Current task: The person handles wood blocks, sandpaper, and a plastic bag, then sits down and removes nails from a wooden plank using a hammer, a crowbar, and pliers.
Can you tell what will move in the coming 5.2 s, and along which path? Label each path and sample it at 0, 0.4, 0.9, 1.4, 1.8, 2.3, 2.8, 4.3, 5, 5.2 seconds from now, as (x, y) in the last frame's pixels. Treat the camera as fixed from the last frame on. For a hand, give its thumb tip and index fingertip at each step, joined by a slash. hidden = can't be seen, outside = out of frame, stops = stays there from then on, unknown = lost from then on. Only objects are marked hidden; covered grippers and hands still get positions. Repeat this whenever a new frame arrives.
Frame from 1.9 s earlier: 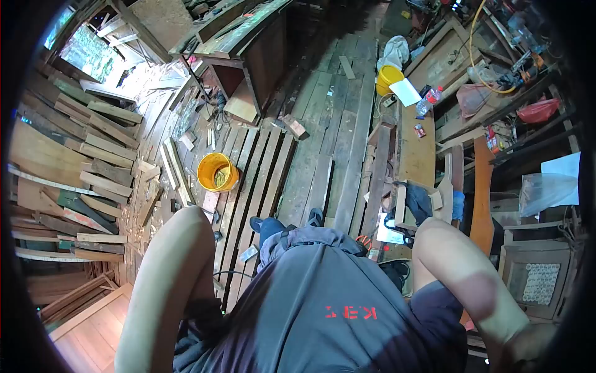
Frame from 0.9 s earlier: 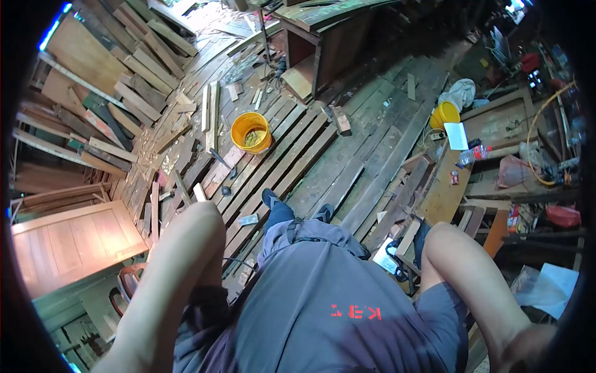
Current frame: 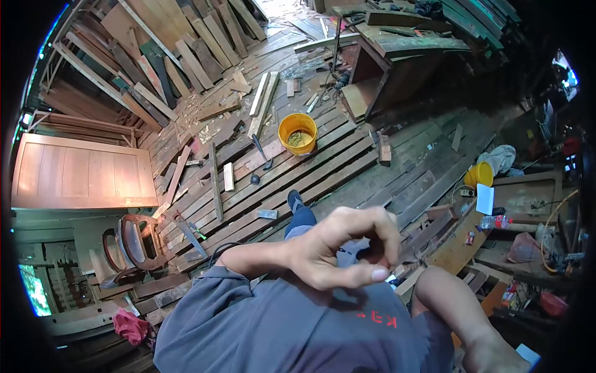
left hand: (383, 274)/(387, 259) (335, 231)/(334, 209) (327, 228)/(325, 206) (321, 226)/(320, 207) (288, 285)/(301, 259) (130, 254)/(162, 248) (110, 111)/(120, 107) (221, 206)/(225, 204) (202, 235)/(204, 233) (183, 249)/(185, 246)

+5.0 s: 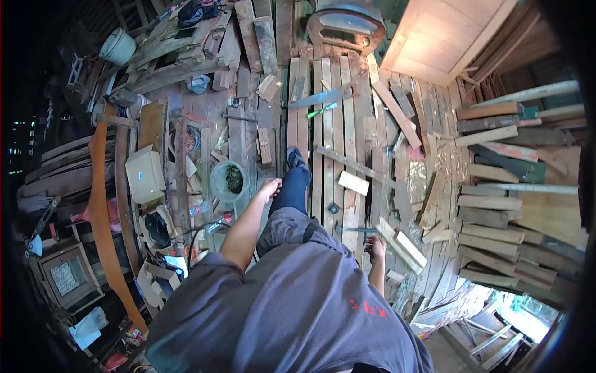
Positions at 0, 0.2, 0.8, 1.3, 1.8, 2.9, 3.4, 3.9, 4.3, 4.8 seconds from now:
left hand: (280, 180)/(282, 183) (275, 145)/(278, 148) (251, 127)/(253, 129) (272, 103)/(275, 105) (288, 87)/(291, 92) (291, 132)/(296, 133) (247, 171)/(253, 171) (254, 175)/(259, 175) (256, 175)/(261, 175) (224, 165)/(228, 162)
right hand: (374, 236)/(368, 237) (370, 190)/(365, 192) (376, 97)/(372, 102) (383, 72)/(381, 78) (395, 73)/(394, 77) (358, 53)/(359, 58) (329, 78)/(331, 85) (326, 75)/(329, 80) (288, 68)/(291, 72) (275, 66)/(276, 72)

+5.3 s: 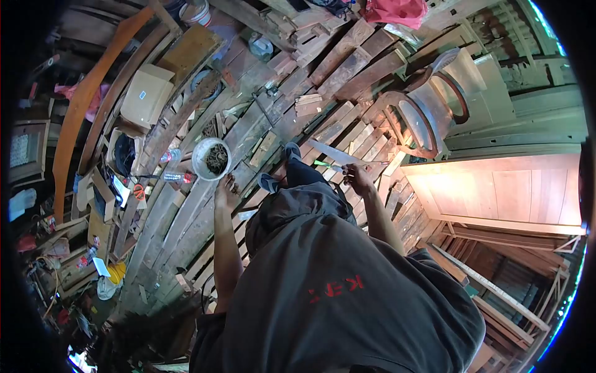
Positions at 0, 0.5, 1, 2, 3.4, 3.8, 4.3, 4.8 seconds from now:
small clear plastic bag: (402, 35) (402, 35) (402, 35) (402, 35) outside (286, 0) (257, 24) (250, 30)
left hand: (225, 175)/(230, 175) (213, 174)/(218, 173) (208, 172)/(212, 173) (228, 146)/(225, 141) (250, 72)/(248, 74) outside/(263, 1) (263, 5)/(254, 8) (259, 13)/(251, 15)
right hand: (350, 166)/(344, 169) (340, 146)/(335, 149) (336, 143)/(331, 146) (358, 20)/(354, 19) outside outside outside outside

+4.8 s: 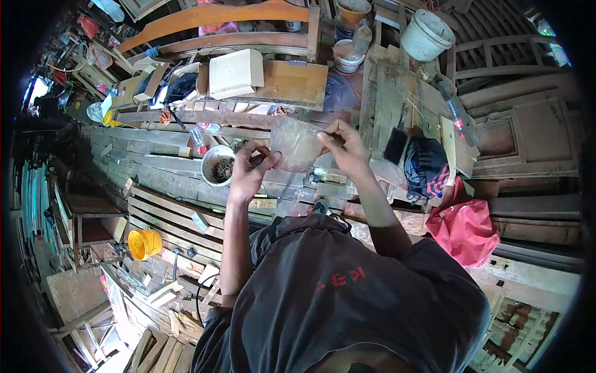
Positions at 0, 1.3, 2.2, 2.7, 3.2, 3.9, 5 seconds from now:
small clear plastic bag: (295, 144) (199, 206) (93, 240) (95, 257) (99, 246) (114, 238) (133, 259)
left hand: (277, 156)/(274, 148) (189, 220)/(183, 207) (95, 251)/(97, 248) (93, 264)/(93, 260) (96, 253)/(98, 252) (104, 249)/(106, 247) (118, 276)/(118, 268)
right hand: (320, 137)/(324, 137) (192, 204)/(193, 201) (95, 233)/(94, 225) (89, 247)/(94, 250) (98, 245)/(98, 240) (118, 241)/(115, 231) (140, 252)/(139, 249)

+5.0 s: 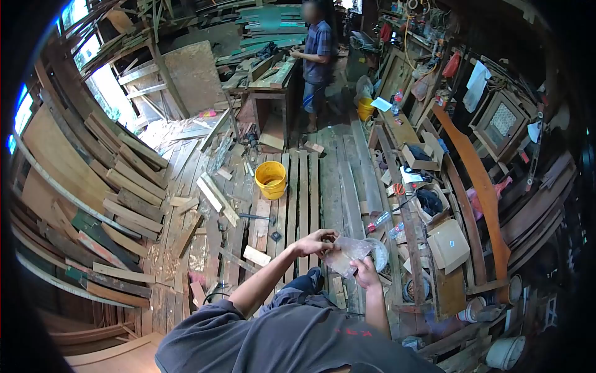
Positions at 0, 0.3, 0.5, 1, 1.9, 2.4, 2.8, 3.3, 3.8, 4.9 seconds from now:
small clear plastic bag: (346, 256) (345, 260) (343, 262) (343, 260) (296, 223) (269, 231) (295, 211) (313, 213) (306, 214) (290, 223)
left hand: (336, 248)/(339, 242) (334, 255)/(335, 245) (334, 258)/(336, 249) (337, 256)/(337, 248) (287, 226)/(281, 221) (265, 232)/(257, 237) (260, 262)/(260, 268) (280, 269)/(281, 276) (295, 287)/(295, 289) (300, 296)/(300, 298)
right hand: (352, 261)/(352, 256) (347, 266)/(346, 260) (348, 267)/(348, 262) (347, 266)/(347, 256) (304, 223)/(301, 219) (275, 230)/(272, 232) (294, 210)/(296, 211) (310, 210)/(311, 214) (301, 213)/(306, 214) (288, 222)/(291, 220)

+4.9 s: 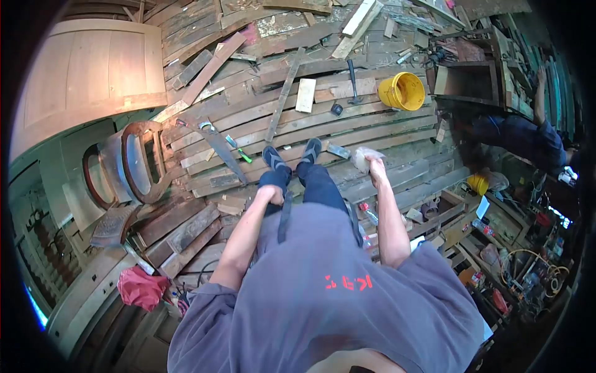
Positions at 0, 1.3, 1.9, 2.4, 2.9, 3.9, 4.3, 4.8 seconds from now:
small clear plastic bag: (366, 159) (303, 87) (299, 89) (298, 88) (296, 90) (297, 88) (338, 99) hidden
left hand: (278, 201)/(275, 199) (272, 115)/(265, 106) (276, 117)/(268, 109) (281, 110)/(268, 108) (281, 112)/(271, 105) (284, 110)/(277, 106) (279, 108)/(274, 104) (274, 111)/(273, 112)
right hand: (367, 157)/(369, 156) (308, 84)/(306, 83) (302, 86)/(300, 85) (302, 84)/(299, 84) (301, 86)/(298, 85) (304, 84)/(300, 83) (342, 97)/(343, 95) (323, 127)/(321, 128)

